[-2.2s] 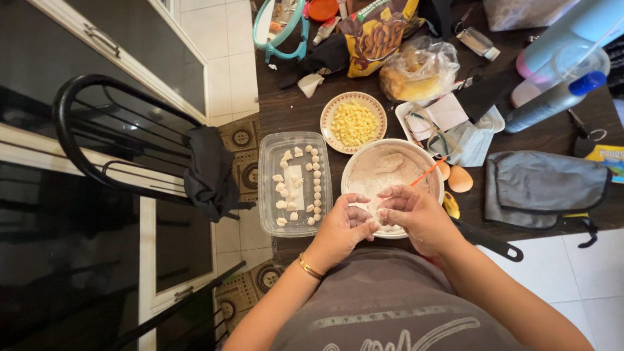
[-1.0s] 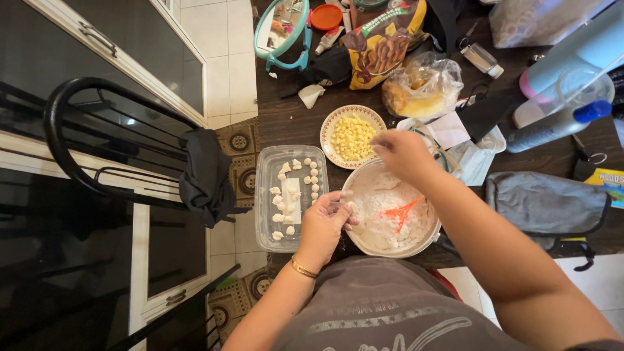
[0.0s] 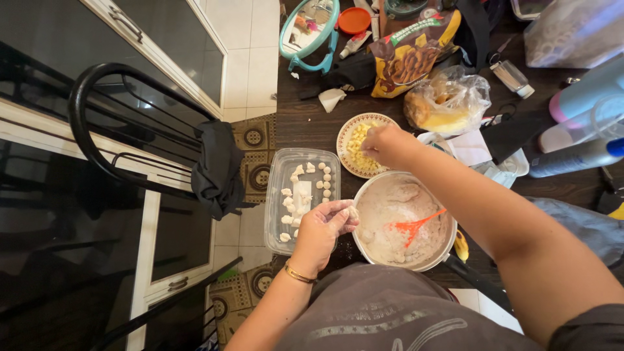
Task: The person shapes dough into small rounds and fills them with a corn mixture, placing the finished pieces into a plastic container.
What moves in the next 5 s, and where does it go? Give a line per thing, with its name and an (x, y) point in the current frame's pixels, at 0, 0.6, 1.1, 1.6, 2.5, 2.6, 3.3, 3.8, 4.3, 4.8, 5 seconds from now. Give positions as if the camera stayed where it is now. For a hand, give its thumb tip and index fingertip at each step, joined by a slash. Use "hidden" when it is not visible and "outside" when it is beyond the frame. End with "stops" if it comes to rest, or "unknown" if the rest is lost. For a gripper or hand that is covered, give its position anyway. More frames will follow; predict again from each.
small dough piece: (352, 213) (366, 207) (378, 214) (368, 215) (355, 209) (357, 209) (379, 224) (384, 221) (374, 220) (378, 232) (381, 229)
left hand: (346, 211)/(352, 205) (359, 207)/(361, 201) (374, 220)/(374, 209) (367, 215)/(371, 208) (353, 207)/(356, 204) (356, 208)/(353, 194) (373, 225)/(373, 202) (375, 221)/(383, 215) (368, 215)/(366, 217) (371, 220)/(378, 211) (371, 223)/(381, 225)
right hand: (365, 155)/(364, 150) (375, 217)/(373, 212) (386, 219)/(385, 214) (394, 201)/(392, 196) (371, 163)/(368, 159) (374, 197)/(367, 190) (391, 234)/(387, 222) (397, 220)/(397, 217) (390, 231)/(389, 216) (385, 238)/(385, 233) (388, 231)/(388, 232)

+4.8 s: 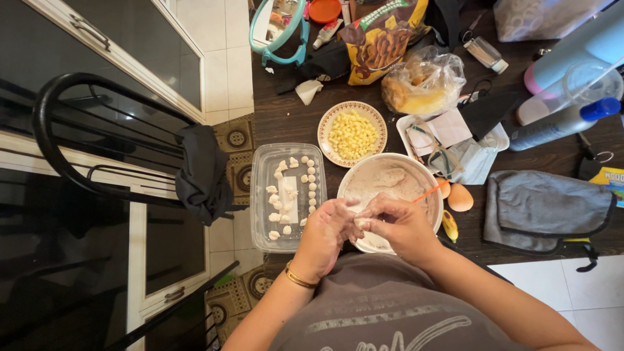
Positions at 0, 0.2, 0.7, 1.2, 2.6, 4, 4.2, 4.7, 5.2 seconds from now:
small dough piece: (357, 222) (361, 219) (351, 210) (363, 216) (326, 213) (278, 208) (279, 210) (280, 210) (281, 218)
left hand: (348, 211)/(357, 201) (349, 213)/(360, 214) (345, 210)/(353, 215) (341, 209)/(362, 222) (323, 211)/(328, 216) (277, 211)/(283, 206) (277, 208)/(287, 208) (281, 210)/(286, 212) (276, 216)/(283, 207)
right hand: (365, 227)/(364, 222) (368, 219)/(368, 220) (369, 220)/(366, 203) (371, 223)/(367, 213) (402, 191)/(390, 200) (355, 204)/(353, 208) (353, 208)/(347, 196) (358, 209)/(344, 197) (341, 212)/(328, 199)

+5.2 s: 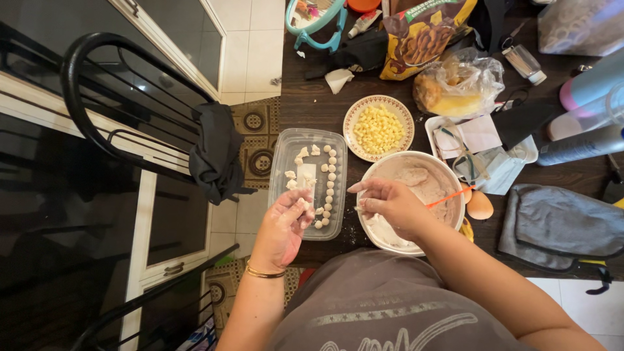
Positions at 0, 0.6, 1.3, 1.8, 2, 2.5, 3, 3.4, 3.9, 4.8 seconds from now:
small dough piece: (304, 203) (300, 205) (271, 213) (274, 211) (271, 217) (260, 225) (265, 228) (266, 224) (281, 206) hidden
small dough piece: hidden hidden hidden hidden hidden hidden hidden (285, 177) (288, 218) (258, 221)
left hand: (300, 200)/(307, 192) (298, 203)/(304, 208) (258, 199)/(269, 212) (263, 215)/(273, 206) (257, 216)/(267, 218) (241, 218)/(254, 223) (257, 222)/(258, 225) (256, 220)/(261, 222) (279, 211)/(279, 199) (259, 220)/(263, 228)
right hand: (364, 205)/(352, 190) (346, 205)/(341, 197) (332, 190)/(327, 185) (297, 189)/(295, 182) (288, 185)/(291, 183) (284, 187)/(281, 179) (284, 196)/(285, 186) (288, 182)/(283, 176) (291, 228)/(282, 217) (314, 200)/(306, 196)

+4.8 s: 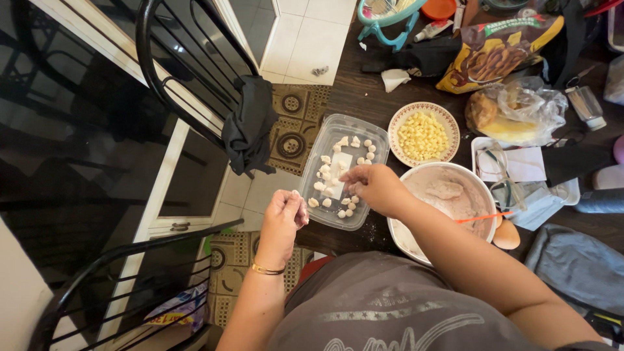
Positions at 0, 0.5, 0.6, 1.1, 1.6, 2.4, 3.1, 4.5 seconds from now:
small dough piece: (295, 194) (302, 197) (302, 198) (298, 198) (303, 199) (302, 201) (304, 204) (384, 190)
left hand: (296, 194)/(298, 202) (297, 196)/(305, 200) (297, 197)/(305, 200) (292, 199)/(300, 201) (297, 200)/(304, 202) (298, 202)/(305, 203) (302, 201)/(309, 203) (383, 192)/(372, 182)
right hand: (352, 189)/(344, 183) (345, 205)/(341, 194) (339, 213)/(339, 203) (344, 193)/(337, 189) (339, 206)/(343, 198) (337, 209)/(343, 206) (340, 199)/(343, 198) (426, 168)/(423, 165)

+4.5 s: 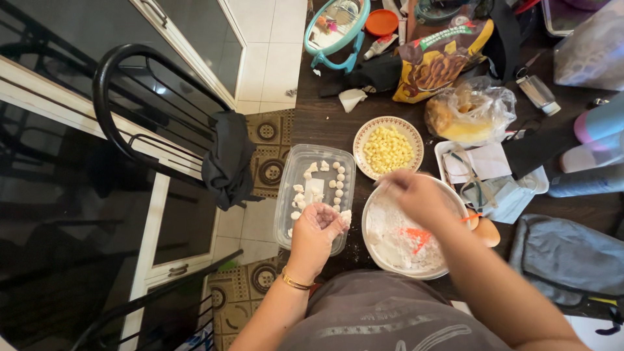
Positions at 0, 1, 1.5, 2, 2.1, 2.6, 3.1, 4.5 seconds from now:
small dough piece: (345, 216) (338, 205) (350, 208) (370, 221) (373, 224) (371, 221) (385, 236) (399, 246)
left hand: (344, 219)/(334, 210) (331, 204)/(326, 196) (344, 208)/(340, 201) (357, 222)/(354, 208) (364, 227)/(362, 214) (372, 227)/(369, 219) (378, 230)/(389, 233) (391, 243)/(398, 251)
right hand: (384, 187)/(382, 183) (376, 157)/(379, 153) (357, 217)/(358, 214) (380, 221)/(382, 205) (383, 224)/(385, 206) (392, 232)/(391, 205) (388, 245)/(390, 231) (402, 249)/(405, 254)

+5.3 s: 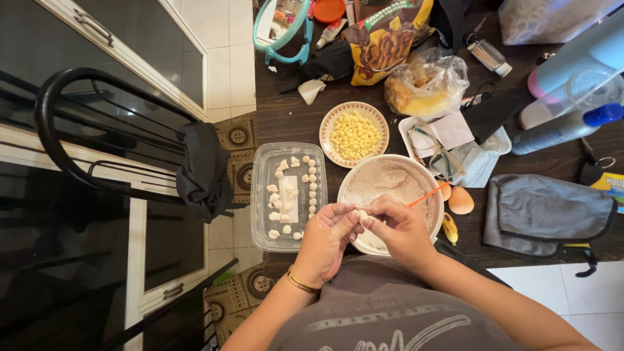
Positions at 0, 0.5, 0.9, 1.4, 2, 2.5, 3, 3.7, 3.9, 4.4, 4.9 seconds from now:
small dough piece: (362, 215) (364, 216) (352, 214) (342, 210) (360, 220) (362, 221) (361, 221) (340, 214) (327, 213) (293, 217) (303, 221)
left hand: (352, 214)/(352, 207) (360, 223)/(363, 217) (353, 218)/(352, 205) (338, 209)/(343, 209) (352, 220)/(364, 216) (354, 218)/(363, 217) (358, 222)/(360, 222) (337, 211)/(345, 200) (324, 211)/(331, 209) (295, 219)/(293, 214) (302, 225)/(300, 218)
right hand: (368, 221)/(364, 216) (369, 216)/(371, 214) (370, 225)/(364, 225) (375, 222)/(365, 216) (366, 226)/(364, 222) (364, 233)/(358, 206) (367, 227)/(355, 219) (391, 203)/(379, 197) (393, 201)/(381, 196) (385, 209)/(375, 203) (381, 214)/(373, 207)

